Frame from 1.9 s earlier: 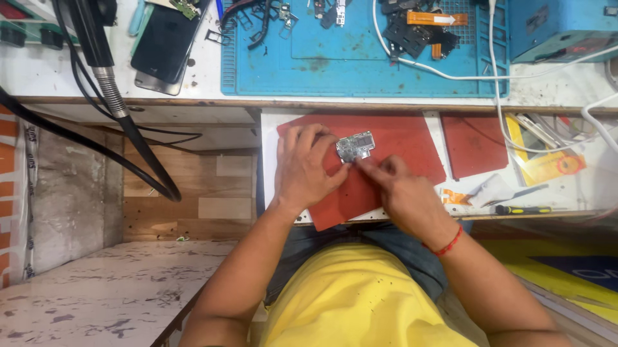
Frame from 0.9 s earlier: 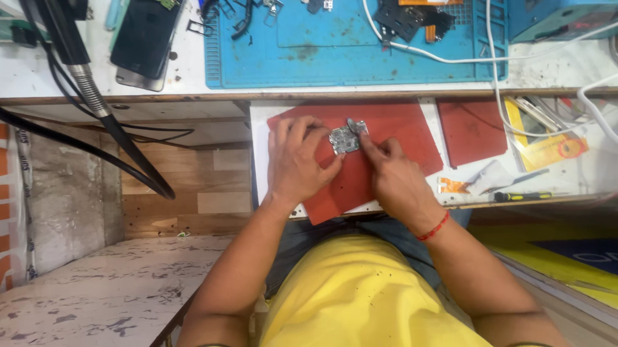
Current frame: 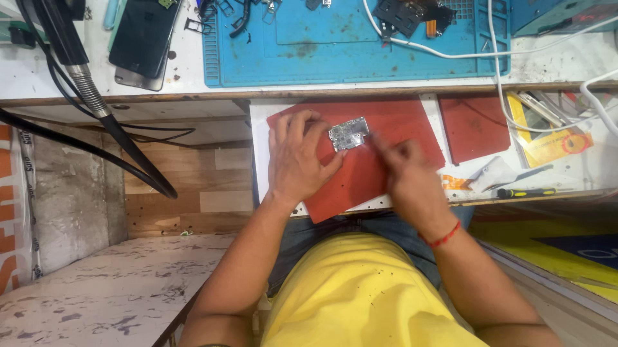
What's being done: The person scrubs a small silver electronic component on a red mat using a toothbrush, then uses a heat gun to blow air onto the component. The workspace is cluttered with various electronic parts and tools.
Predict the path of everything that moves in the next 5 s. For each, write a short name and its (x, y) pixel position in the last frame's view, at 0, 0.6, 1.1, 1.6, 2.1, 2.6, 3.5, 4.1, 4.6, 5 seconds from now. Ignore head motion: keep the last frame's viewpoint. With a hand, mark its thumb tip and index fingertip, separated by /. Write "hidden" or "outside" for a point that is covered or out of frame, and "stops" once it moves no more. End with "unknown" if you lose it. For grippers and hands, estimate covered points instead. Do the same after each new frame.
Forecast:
purple and teal toothbrush: (367, 136) (403, 120) (356, 133) (356, 122) (358, 122) (359, 122) (354, 138) (349, 148) (348, 150) (353, 128)
left hand: (342, 154)/(328, 125) (323, 137)/(323, 125) (338, 160)/(325, 132) (332, 160)/(325, 133) (332, 159)/(318, 133) (336, 163)/(321, 135) stops
right hand: (398, 167)/(376, 134) (413, 149)/(409, 120) (380, 163)/(361, 134) (386, 160)/(366, 131) (385, 160)/(364, 129) (386, 162)/(365, 128) (380, 167)/(357, 137) (380, 175)/(353, 143) (379, 174)/(351, 146) (380, 163)/(362, 135)

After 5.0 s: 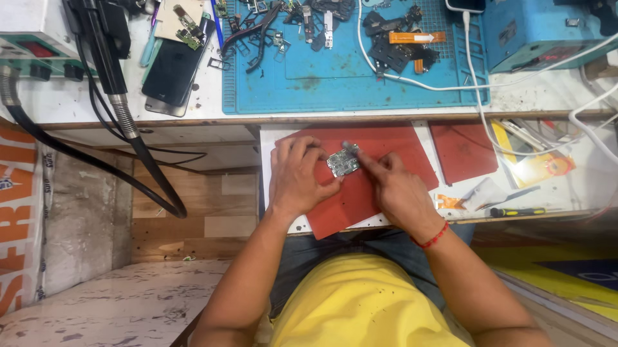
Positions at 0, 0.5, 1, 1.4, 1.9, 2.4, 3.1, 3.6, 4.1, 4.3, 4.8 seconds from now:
purple and teal toothbrush: (352, 150) (353, 148) (350, 154) (348, 170) (350, 162) (351, 154) (352, 164) (355, 155) (360, 147) (353, 160) (352, 158)

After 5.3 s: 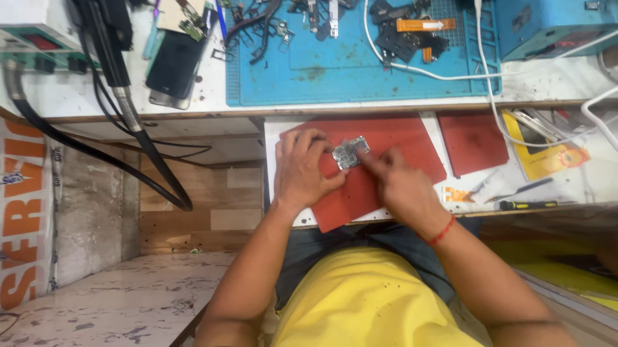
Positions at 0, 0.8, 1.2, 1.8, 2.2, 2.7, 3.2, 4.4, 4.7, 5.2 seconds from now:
purple and teal toothbrush: (355, 151) (366, 148) (357, 170) (364, 137) (353, 160) (354, 163) (356, 158) (354, 157) (348, 141) (368, 138)
right hand: (385, 178)/(361, 152) (398, 190)/(374, 154) (389, 196)/(361, 161) (394, 173)/(373, 144) (383, 183)/(356, 159) (383, 184)/(354, 161) (389, 183)/(363, 156) (386, 181)/(358, 156) (382, 177)/(357, 147) (393, 172)/(373, 141)

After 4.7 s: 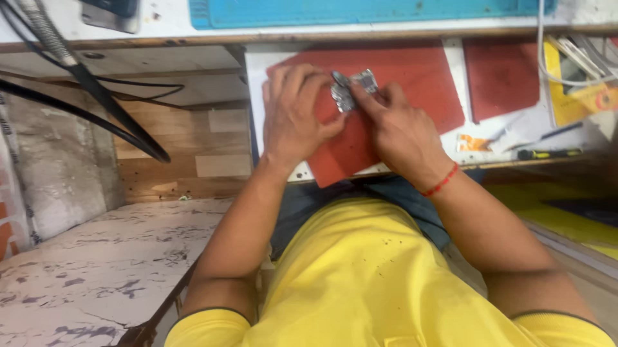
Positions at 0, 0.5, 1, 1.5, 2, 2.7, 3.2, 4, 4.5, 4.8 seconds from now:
purple and teal toothbrush: (345, 82) (367, 77) (368, 72) (363, 80) (360, 102) (352, 96) (351, 102) (351, 103) (354, 103) (368, 70)
left hand: (341, 121)/(329, 86) (347, 120)/(333, 85) (344, 117)/(328, 90) (342, 118)/(327, 88) (342, 123)/(324, 95) (340, 120)/(322, 96) (346, 121)/(328, 88) stops
right hand: (382, 124)/(354, 89) (396, 118)/(373, 82) (403, 117)/(378, 81) (397, 121)/(371, 86) (396, 133)/(365, 104) (388, 130)/(358, 100) (386, 141)/(355, 102) (392, 136)/(363, 105) (387, 132)/(359, 96) (400, 117)/(379, 80)

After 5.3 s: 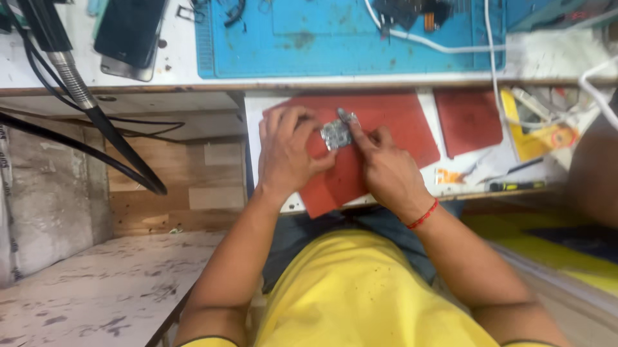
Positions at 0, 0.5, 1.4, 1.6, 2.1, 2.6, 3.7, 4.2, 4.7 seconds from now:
small silver circuit board: (337, 133) (337, 137) (336, 142) (341, 142) (342, 141) (343, 141) (335, 146) stops
purple and teal toothbrush: (347, 119) (345, 125) (345, 128) (345, 149) (344, 148) (351, 142) (409, 135) (421, 143) (421, 143)
black heat gun with hose: (46, 26) (46, 26) (46, 26) (46, 26) (46, 26) (46, 26) (33, 64) (257, 148) (310, 211)
left hand: (332, 161)/(319, 134) (331, 165)/(316, 137) (331, 164)/(317, 139) (332, 165)/(317, 140) (333, 164)/(318, 141) (334, 166)/(320, 141) (103, 76)/(51, 69) (269, 148)/(256, 115) (325, 214)/(317, 174)
right hand: (374, 166)/(357, 132) (376, 168)/(354, 132) (373, 164)/(353, 135) (372, 172)/(345, 144) (375, 174)/(347, 145) (381, 171)/(354, 144) (420, 148)/(420, 129) (362, 172)/(380, 136) (334, 194)/(327, 172)

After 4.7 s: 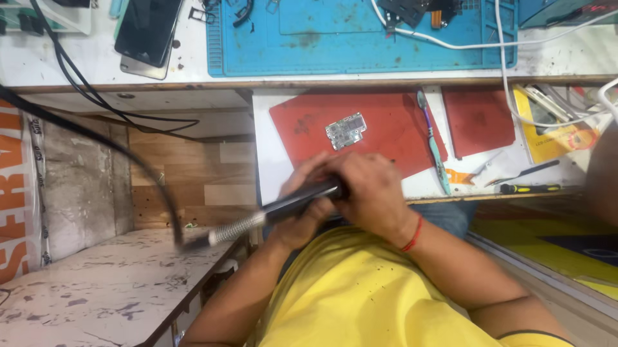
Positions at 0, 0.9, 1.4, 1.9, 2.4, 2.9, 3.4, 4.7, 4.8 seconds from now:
black heat gun with hose: (309, 197) (274, 173) (270, 165) (266, 166) (274, 169) (281, 170) (262, 183) (265, 182) (280, 191)
left hand: (328, 204)/(322, 165) (291, 161)/(294, 145) (287, 154)/(290, 138) (289, 160)/(291, 143) (291, 160)/(291, 143) (286, 163)/(287, 148) (275, 162)/(273, 148) (273, 165)/(273, 154) (277, 165)/(278, 152)
right hand: (338, 185)/(332, 163) (369, 143)/(361, 113) (367, 138)/(353, 113) (365, 138)/(351, 112) (361, 138)/(350, 112) (367, 141)/(352, 119) (355, 140)/(342, 119) stops

